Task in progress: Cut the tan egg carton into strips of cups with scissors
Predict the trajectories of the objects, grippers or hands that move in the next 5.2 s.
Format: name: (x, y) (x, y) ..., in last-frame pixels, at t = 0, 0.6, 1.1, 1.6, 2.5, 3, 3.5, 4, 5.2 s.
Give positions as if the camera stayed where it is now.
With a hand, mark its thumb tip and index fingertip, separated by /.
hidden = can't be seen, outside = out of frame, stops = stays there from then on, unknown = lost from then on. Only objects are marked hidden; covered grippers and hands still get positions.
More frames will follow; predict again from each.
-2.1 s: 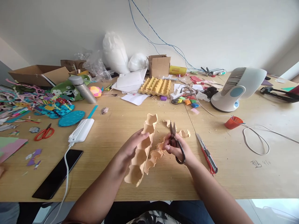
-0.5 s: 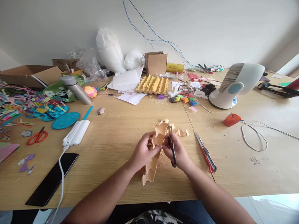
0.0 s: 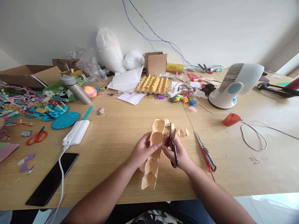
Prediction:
tan egg carton strip of cups: (154, 154) (152, 157) (143, 156) (142, 154) (151, 143) (150, 133) (149, 132) stops
black-handled scissors: (172, 145) (171, 148) (175, 139) (167, 142) (170, 147) (167, 151) (163, 151) stops
left hand: (161, 143)/(159, 135) (160, 143)/(160, 137) (152, 135)/(157, 141) (151, 134)/(154, 137) (153, 137)/(156, 133) (148, 132)/(155, 135) unknown
right hand: (159, 146)/(164, 142) (163, 146)/(164, 145) (171, 138)/(169, 133) (163, 142)/(164, 136) (158, 150)/(162, 143) (157, 150)/(160, 143) (156, 151)/(158, 146) (156, 149)/(160, 150) (158, 148)/(162, 150)

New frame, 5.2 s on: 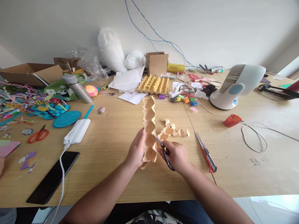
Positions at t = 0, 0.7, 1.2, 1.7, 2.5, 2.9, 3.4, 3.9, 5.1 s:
tan egg carton strip of cups: (149, 130) (150, 132) (153, 132) (160, 136) (147, 138) (149, 137) (151, 141) (151, 140) (144, 129)
black-handled scissors: (164, 151) (164, 151) (174, 145) (176, 143) (173, 153) (170, 157) (169, 158) (168, 158) (170, 152)
left hand: (144, 129)/(152, 128) (146, 129)/(152, 128) (152, 134)/(155, 129) (161, 143)/(163, 132) (142, 133)/(152, 134) (143, 132)/(152, 134) (145, 133)/(155, 137) (144, 133)/(153, 136) (139, 129)/(147, 133)
right hand: (158, 148)/(163, 150) (159, 148)/(164, 150) (161, 146)/(163, 143) (161, 145)/(166, 139) (168, 155)/(164, 159) (163, 160)/(163, 165) (161, 161)/(161, 165) (160, 161)/(164, 166) (162, 156)/(162, 152)

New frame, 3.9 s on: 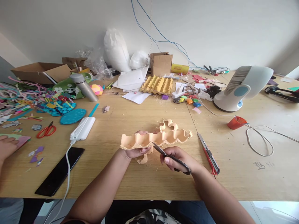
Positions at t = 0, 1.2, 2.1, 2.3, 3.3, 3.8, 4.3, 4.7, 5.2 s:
tan egg carton strip of cups: (154, 139) (147, 128) (162, 139) (163, 139) (163, 138) (163, 139) (161, 138) (155, 136) (154, 134)
black-handled scissors: (171, 157) (173, 151) (181, 143) (181, 143) (180, 145) (179, 149) (181, 146) (182, 139) (175, 141)
left hand: (147, 132)/(156, 135) (143, 128)/(151, 132) (160, 144)/(164, 134) (160, 145)/(164, 133) (161, 147)/(162, 133) (161, 146)/(163, 133) (162, 145)/(160, 131) (153, 134)/(159, 131) (152, 134)/(158, 131)
right hand: (163, 160)/(167, 165) (165, 156)/(164, 151) (165, 147)/(171, 140) (166, 148)/(171, 140) (169, 145)/(172, 142) (171, 146)/(173, 145) (174, 142)/(175, 141) (171, 136)/(175, 134) (168, 140)/(171, 134)

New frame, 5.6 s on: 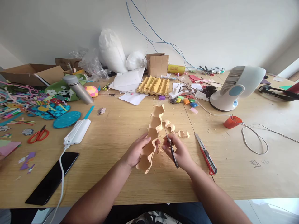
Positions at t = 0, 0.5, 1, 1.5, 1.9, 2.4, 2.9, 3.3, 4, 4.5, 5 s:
tan egg carton strip of cups: (151, 138) (149, 134) (148, 133) (147, 134) (147, 135) (148, 134) (146, 134) stops
black-handled scissors: (171, 147) (165, 148) (162, 150) (162, 150) (162, 150) stops
left hand: (151, 135)/(157, 134) (152, 137)/(153, 130) (154, 140)/(151, 132) (155, 140)/(150, 133) (154, 141)/(150, 133) (154, 141)/(151, 132) (153, 140)/(149, 132) (152, 140)/(149, 132) (151, 142)/(147, 129) stops
right hand: (162, 145)/(164, 141) (162, 148)/(161, 140) (159, 153)/(159, 143) (157, 153)/(159, 144) (156, 154)/(158, 146) (158, 154)/(158, 144) (158, 155)/(158, 145) (157, 154)/(158, 144) (156, 156)/(157, 145) (158, 153)/(158, 145) (157, 154)/(158, 147)

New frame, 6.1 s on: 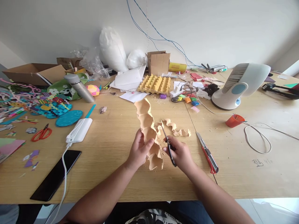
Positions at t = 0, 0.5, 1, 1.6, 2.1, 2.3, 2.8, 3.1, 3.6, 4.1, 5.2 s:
tan egg carton strip of cups: (149, 133) (146, 133) (148, 134) (151, 135) (167, 122) (166, 121) (151, 113) (148, 114) (153, 117) (149, 115) (143, 113)
black-handled scissors: (169, 147) (170, 145) (171, 147) (169, 148) (180, 141) (179, 142) (166, 150) (163, 150) stops
left hand: (153, 138)/(151, 130) (146, 131)/(148, 127) unknown
right hand: (161, 146)/(163, 142) (164, 143)/(162, 141) (161, 151)/(161, 143) (157, 152)/(161, 144) (166, 143)/(172, 136) (165, 144)/(170, 138) (160, 150)/(160, 142) (158, 153)/(157, 146) stops

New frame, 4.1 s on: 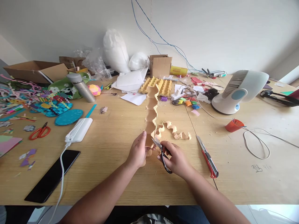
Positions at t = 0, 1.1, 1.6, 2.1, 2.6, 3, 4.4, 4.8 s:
tan egg carton strip of cups: (151, 117) (146, 115) (149, 114) (149, 115) (152, 118) stops
left hand: (148, 129)/(155, 134) (144, 130)/(151, 133) (144, 132)/(152, 134) (145, 132)/(152, 135) (146, 131)/(155, 132) (148, 130)/(156, 134) (152, 134)/(158, 137) (152, 134)/(158, 134)
right hand: (158, 155)/(158, 146) (157, 155)/(158, 147) (156, 154)/(161, 151) (158, 152)/(163, 152) (159, 151)/(165, 153) stops

